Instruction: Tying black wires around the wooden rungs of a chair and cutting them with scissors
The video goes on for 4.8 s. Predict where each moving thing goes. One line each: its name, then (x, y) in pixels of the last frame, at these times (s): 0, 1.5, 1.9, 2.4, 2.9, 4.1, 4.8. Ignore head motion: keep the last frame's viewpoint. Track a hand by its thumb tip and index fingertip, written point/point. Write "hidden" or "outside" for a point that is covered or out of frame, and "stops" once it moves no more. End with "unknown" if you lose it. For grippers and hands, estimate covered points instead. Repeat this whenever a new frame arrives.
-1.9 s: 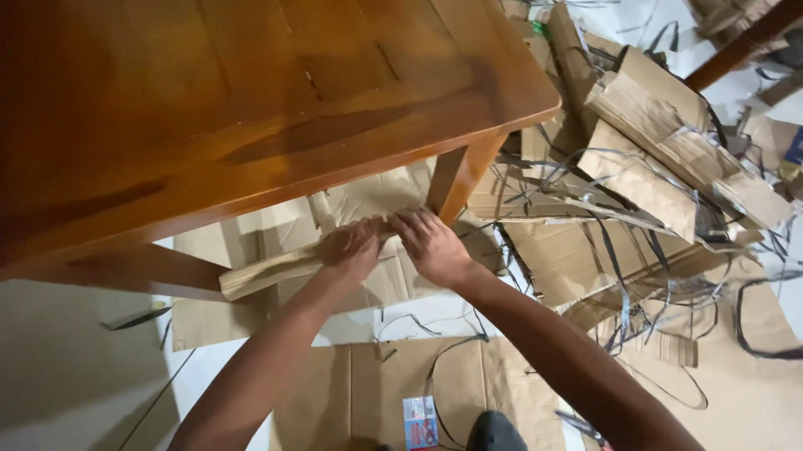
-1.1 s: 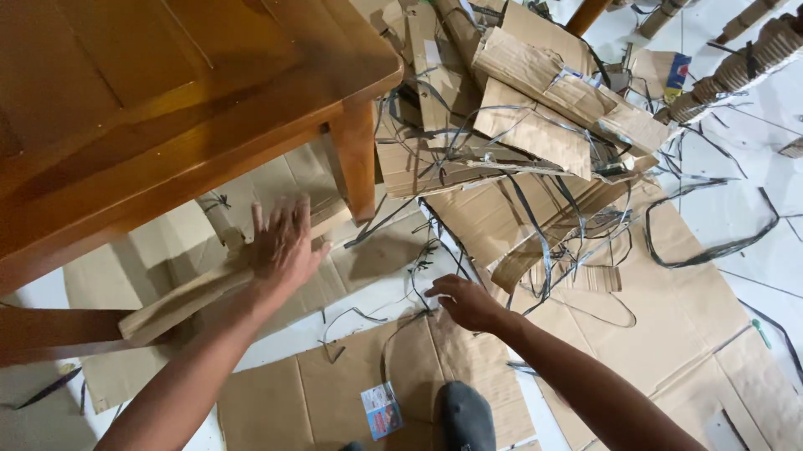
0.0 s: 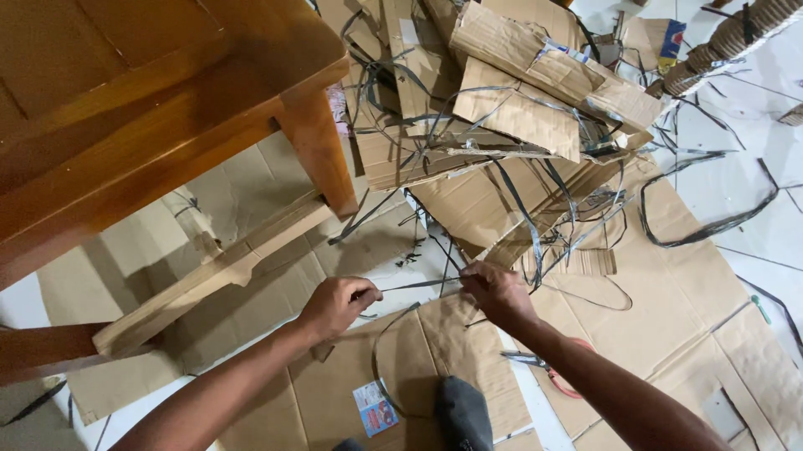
short black plastic tie: (420, 284) (375, 269) (353, 265) (351, 240) (333, 267) (300, 199) (298, 194)
left hand: (379, 292)/(378, 302) (367, 279)/(364, 278) (318, 228)/(297, 188) (310, 220)/(300, 212) (301, 195)/(297, 206) (296, 204)/(297, 203) (299, 212)/(297, 210)
right hand: (462, 285)/(463, 279) (393, 286)/(382, 297) (361, 267)/(374, 281) (352, 233)/(348, 235) (324, 215)/(318, 204) (288, 183)/(293, 190) (278, 169)/(285, 183)

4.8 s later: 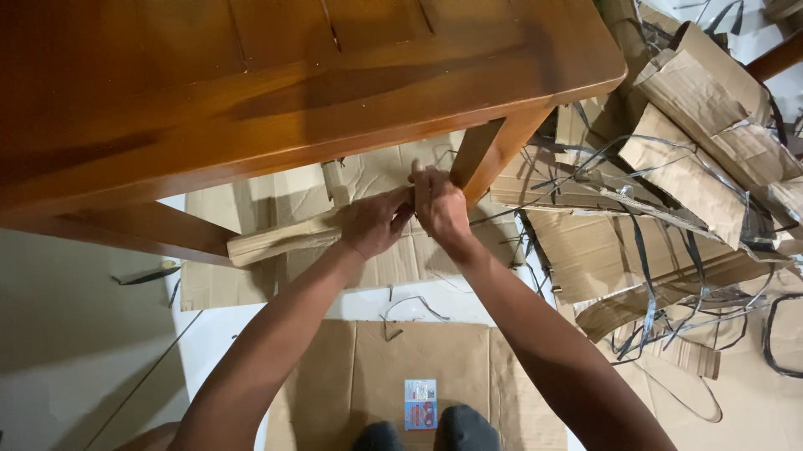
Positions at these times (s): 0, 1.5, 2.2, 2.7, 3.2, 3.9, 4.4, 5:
short black plastic tie: (414, 190) (418, 204) (417, 202) (419, 209) (420, 212) (425, 213) (423, 219) (427, 221)
right hand: (413, 163)/(409, 177) (412, 223)/(416, 204) (419, 222)/(414, 226) (423, 230)/(413, 227) (424, 235)/(415, 230) (424, 234)/(420, 238) (430, 234)/(425, 255) (430, 240)/(425, 245)

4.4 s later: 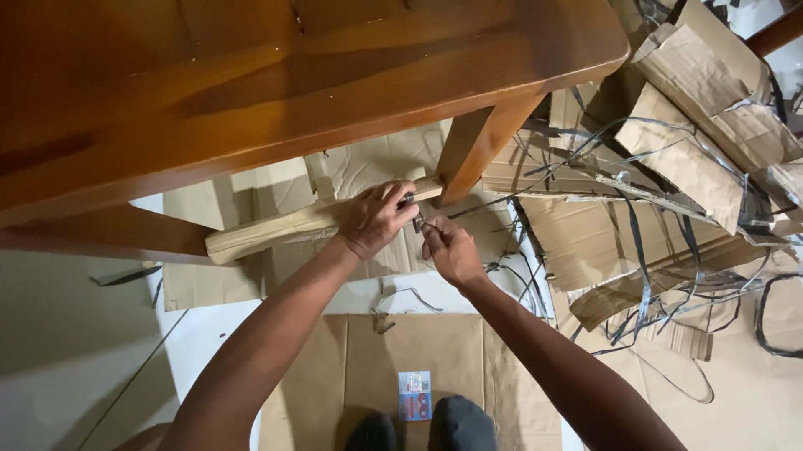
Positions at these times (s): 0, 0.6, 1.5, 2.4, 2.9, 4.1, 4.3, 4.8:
short black plastic tie: (417, 213) (420, 215) (414, 204) stops
left hand: (410, 197)/(413, 203) (417, 208)/(411, 211) (414, 203)/(414, 204) (409, 194)/(413, 193) (415, 203)/(412, 192) (411, 182)/(400, 187) (410, 181)/(401, 188) (411, 182)/(408, 184)
right hand: (424, 228)/(419, 250) (424, 234)/(419, 239) (428, 214)/(422, 209) (418, 209)/(410, 203) (425, 205)/(419, 207) (421, 222)/(416, 224) (420, 225)/(416, 229) (422, 228)/(418, 228)

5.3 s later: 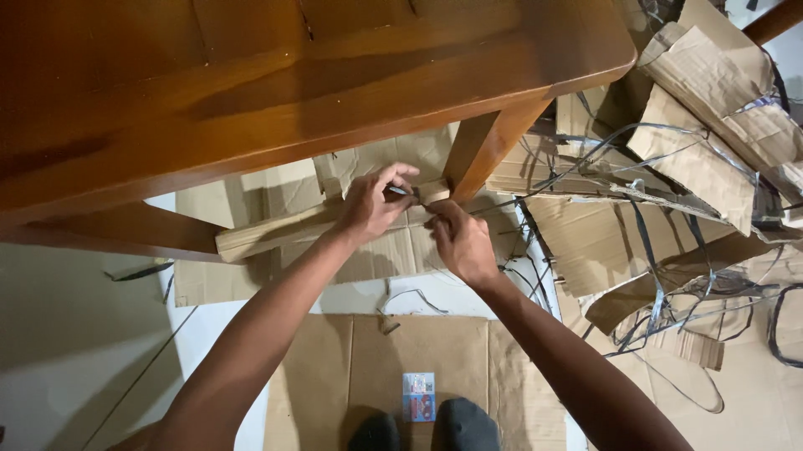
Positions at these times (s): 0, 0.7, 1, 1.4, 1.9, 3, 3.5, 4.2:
left hand: (413, 202)/(416, 173) (424, 197)/(419, 180) (415, 200)/(418, 198) (417, 202)/(419, 174) (413, 209)/(416, 173) (409, 199)/(411, 181) (411, 206)/(403, 201) (406, 203)/(404, 198)
right hand: (437, 225)/(427, 214) (432, 218)/(422, 216) (425, 216)/(419, 218) (436, 214)/(426, 207) (428, 204)/(428, 205) (417, 213)/(430, 219) (422, 205)/(423, 208) (428, 220)/(426, 219)

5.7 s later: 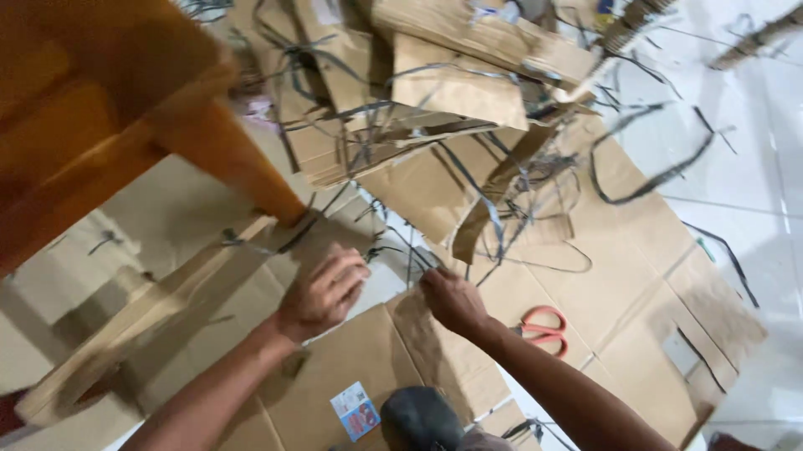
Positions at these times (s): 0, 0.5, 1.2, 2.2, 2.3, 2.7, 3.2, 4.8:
longer black plastic tie: hidden (492, 230) (506, 236) (288, 267) (277, 282) (257, 283) (217, 298) (232, 269)
left hand: (366, 278)/(369, 274) (428, 285)/(434, 279) (455, 279)/(450, 269) (220, 300)/(202, 279) (190, 303)/(143, 276) (136, 267)/(154, 294) (169, 296)/(141, 284) (168, 286)/(147, 280)
right hand: (423, 288)/(426, 282) (521, 258)/(517, 249) (506, 263)/(499, 252) (298, 275)/(300, 285) (288, 284)/(290, 294) (261, 285)/(256, 283) (188, 287)/(190, 282) (218, 259)/(216, 257)

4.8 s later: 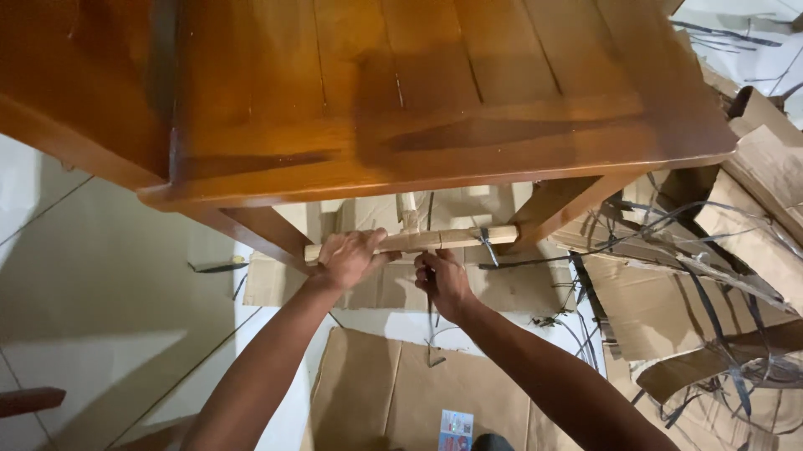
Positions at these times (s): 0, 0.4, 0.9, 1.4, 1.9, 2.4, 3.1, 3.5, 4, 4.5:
longer black plastic tie: (430, 269) (429, 267) (428, 266) (426, 265) (424, 262) (423, 261) (422, 256) (427, 251) (426, 254) (428, 245)
left hand: (386, 250)/(379, 236) (433, 236)/(423, 215) (422, 224)/(413, 209) (423, 229)/(411, 208) (419, 231)/(415, 213) (424, 233)/(406, 218) (422, 236)/(415, 238) (420, 237)/(415, 234) (424, 251)/(425, 246) (423, 250)/(426, 245)
right hand: (428, 255)/(427, 252) (428, 251)/(433, 267) (424, 245)/(428, 268) (422, 248)/(426, 264) (417, 251)/(423, 259) (417, 257)/(431, 266) (424, 267)/(414, 264) (422, 277)/(426, 265) (423, 276)/(421, 274) (430, 249)/(436, 244)

